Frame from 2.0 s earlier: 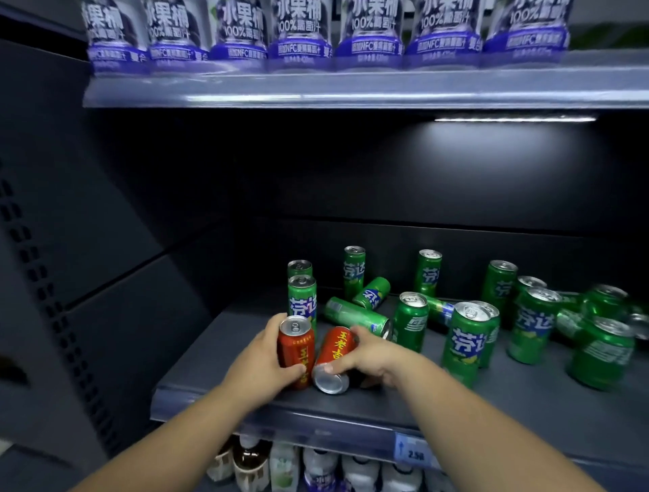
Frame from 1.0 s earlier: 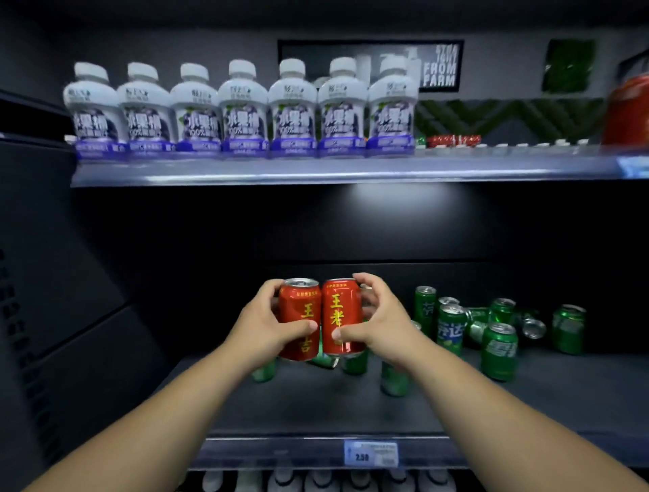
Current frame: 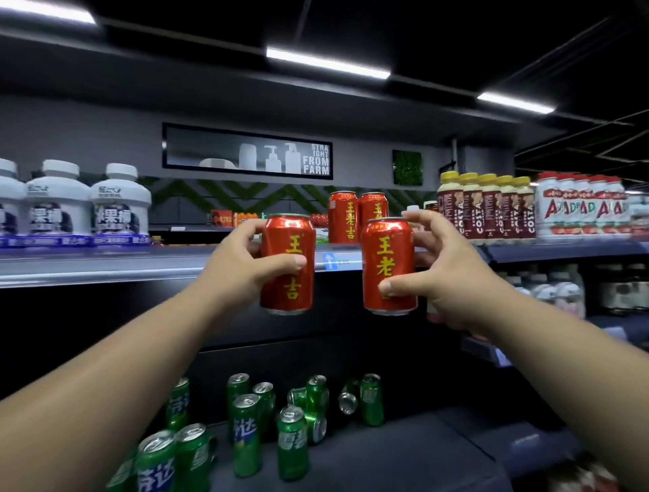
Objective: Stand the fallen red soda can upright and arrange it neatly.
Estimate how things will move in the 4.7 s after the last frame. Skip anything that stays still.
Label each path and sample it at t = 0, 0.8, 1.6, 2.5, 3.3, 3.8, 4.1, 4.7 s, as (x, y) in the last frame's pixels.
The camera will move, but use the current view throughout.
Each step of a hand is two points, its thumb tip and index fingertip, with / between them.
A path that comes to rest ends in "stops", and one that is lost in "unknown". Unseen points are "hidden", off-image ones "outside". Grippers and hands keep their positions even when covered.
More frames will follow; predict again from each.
red soda can: (288, 264) (313, 212) (313, 220) (316, 219) (311, 220) stops
red soda can: (389, 266) (421, 206) (410, 219) (409, 219) (411, 218) (412, 217) (414, 218) (421, 218)
left hand: (303, 263)/(285, 228) (330, 206)/(301, 189) (336, 226)/(302, 196) (340, 227)/(299, 199) (324, 225)/(295, 194) (323, 224)/(295, 194) (325, 226)/(295, 191) (315, 334)/(283, 279)
right hand: (381, 291)/(399, 215) (408, 218)/(421, 173) (390, 232)/(413, 187) (390, 230)/(409, 196) (392, 229)/(412, 191) (393, 228)/(412, 191) (392, 229)/(411, 191) (361, 313)/(357, 262)

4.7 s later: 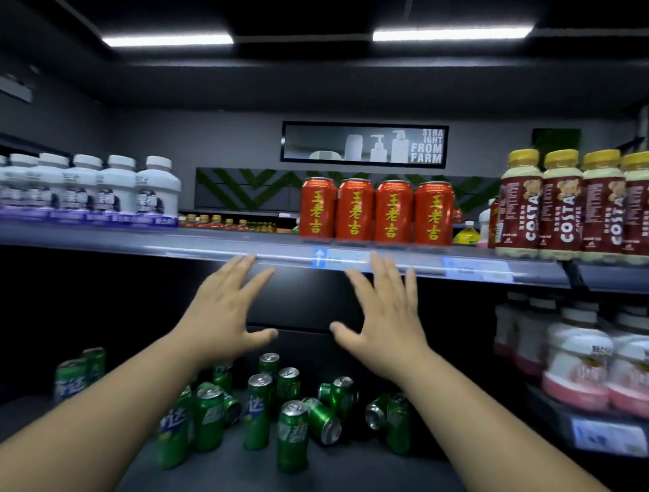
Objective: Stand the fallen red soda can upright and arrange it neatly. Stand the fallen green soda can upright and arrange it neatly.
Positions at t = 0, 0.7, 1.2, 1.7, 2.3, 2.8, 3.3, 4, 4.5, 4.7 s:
slim green Fanta can: (71, 380) (71, 380) (71, 380) (71, 380) (63, 388) (19, 397) outside outside outside outside
slim green Fanta can: (93, 363) (93, 363) (93, 363) (93, 363) (93, 363) (83, 380) (36, 408) (2, 430) outside (4, 413)
left hand: (276, 333)/(268, 269) outside/(3, 450) outside/(14, 419) (19, 417)/(32, 387) (69, 379)/(79, 349) (24, 392)/(38, 358) outside/(18, 380) outside/(24, 391) outside/(22, 392) outside/(45, 380)
right hand: (330, 321)/(347, 262) outside/(125, 437) (66, 451)/(99, 406) (65, 397)/(87, 372) (92, 358)/(111, 340) (74, 369)/(94, 347) (28, 399)/(52, 375) (3, 415)/(35, 388) outside/(26, 396) (9, 415)/(52, 385)

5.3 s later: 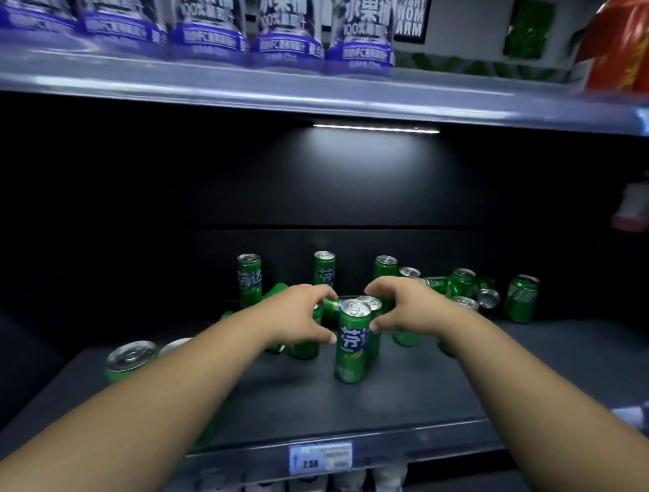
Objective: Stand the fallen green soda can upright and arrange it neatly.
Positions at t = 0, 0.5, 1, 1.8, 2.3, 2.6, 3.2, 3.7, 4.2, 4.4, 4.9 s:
slim green Fanta can: (353, 341) (354, 341) (355, 341) (290, 296) (168, 313) (159, 332) (160, 337) (159, 336) stops
slim green Fanta can: (408, 327) (411, 311) (409, 313) (341, 295) (221, 306) (203, 325) (207, 334) (205, 332) (203, 338) stops
left hand: (335, 339)/(337, 298) (360, 333)/(363, 293) (363, 333)/(363, 298) (290, 283)/(297, 243) (166, 306)/(181, 262) (153, 337)/(170, 294) (151, 347)/(174, 315) (173, 318)/(180, 311) (212, 302)/(219, 278) (224, 303)/(230, 277) (247, 277)/(255, 251)
right hand: (370, 328)/(364, 291) (409, 312)/(413, 275) (406, 299)/(413, 274) (335, 279)/(337, 243) (211, 288)/(212, 253) (190, 328)/(192, 291) (198, 336)/(194, 307) (193, 331)/(195, 315) (286, 300)/(283, 280) (305, 294)/(303, 274) (313, 274)/(316, 244)

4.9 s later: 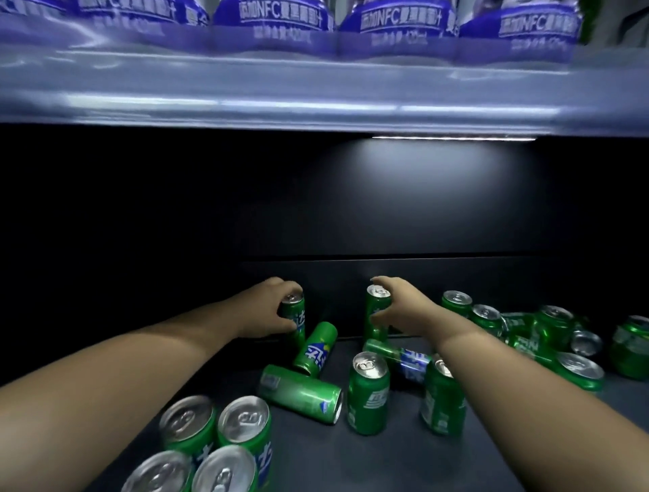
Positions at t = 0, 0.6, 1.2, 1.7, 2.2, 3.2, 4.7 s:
slim green Fanta can: (293, 319) (296, 320) (309, 314) (318, 453) outside outside outside
slim green Fanta can: (377, 312) (375, 317) (375, 299) (386, 423) outside outside outside
left hand: (294, 328)/(302, 293) (292, 319)/(306, 288) (312, 310)/(323, 262) (331, 474)/(342, 388) outside/(319, 454) outside/(311, 428) (276, 403)/(279, 338)
right hand: (373, 321)/(371, 280) (378, 309)/(366, 286) (379, 286)/(371, 250) (389, 423)/(373, 360) outside/(347, 448) (334, 491)/(354, 422) (338, 412)/(333, 377)

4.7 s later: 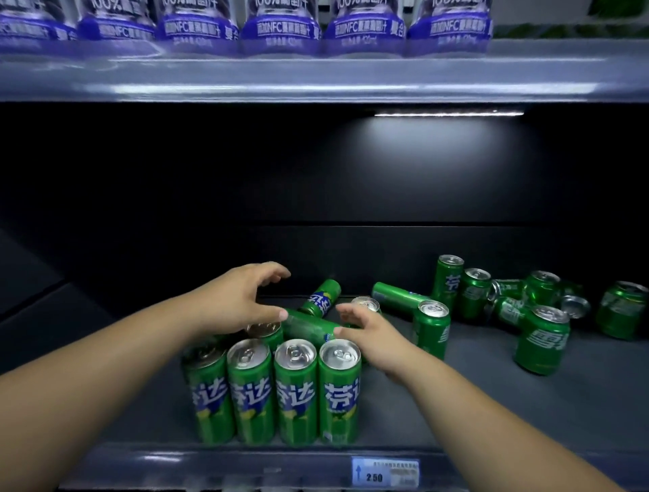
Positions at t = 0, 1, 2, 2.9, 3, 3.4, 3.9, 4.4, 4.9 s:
slim green Fanta can: (320, 299) (320, 299) (310, 296) (307, 318) (307, 318) (306, 322) (309, 325) (304, 334) (301, 334)
slim green Fanta can: (309, 328) (311, 330) (323, 328) (353, 319) (354, 319) (360, 328) (358, 336) (342, 333) (340, 334)
left hand: (286, 313)/(290, 271) (302, 316)/(310, 297) (298, 308)/(297, 280) (317, 310)/(326, 278) (317, 312)/(326, 280) (316, 308)/(317, 284) (320, 320)/(316, 294) (309, 341)/(316, 315) (318, 370)/(311, 313)
right hand: (335, 333)/(334, 310) (326, 349)/(337, 312) (345, 358)/(354, 323) (341, 308)/(352, 278) (350, 309)/(347, 275) (355, 307)/(348, 281) (340, 318)/(349, 311) (328, 333)/(333, 324) (328, 344)/(325, 313)

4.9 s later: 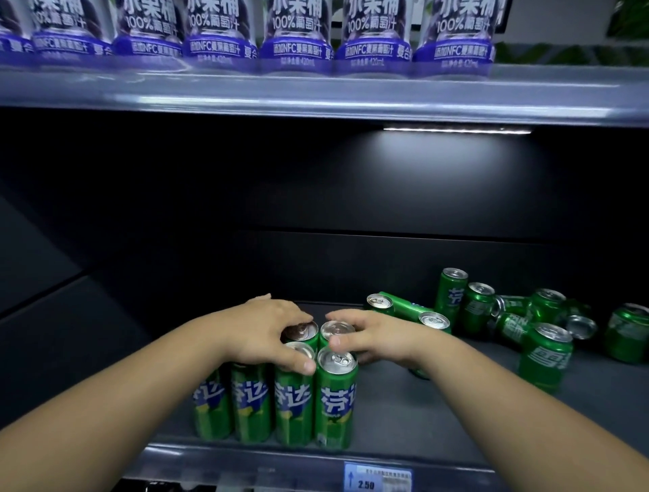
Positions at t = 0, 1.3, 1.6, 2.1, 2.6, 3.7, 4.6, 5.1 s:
slim green Fanta can: (450, 294) (450, 294) (450, 294) (450, 294) (450, 294) (450, 292) (370, 269) (391, 258)
slim green Fanta can: (406, 307) (406, 307) (406, 307) (406, 307) (406, 307) (406, 307) (405, 310) (439, 302)
left hand: (313, 371)/(311, 317) (319, 416)/(315, 315) (366, 390)/(362, 321) (504, 367)/(483, 319) (462, 322)/(453, 289) (454, 293)/(448, 276) (371, 264)/(368, 248) (391, 255)/(388, 234)
right hand: (325, 348)/(325, 318) (312, 455)/(354, 350) (388, 425)/(405, 362) (579, 389)/(567, 344) (522, 342)/(513, 306) (443, 330)/(450, 312) (418, 314)/(431, 312) (450, 311)/(454, 286)

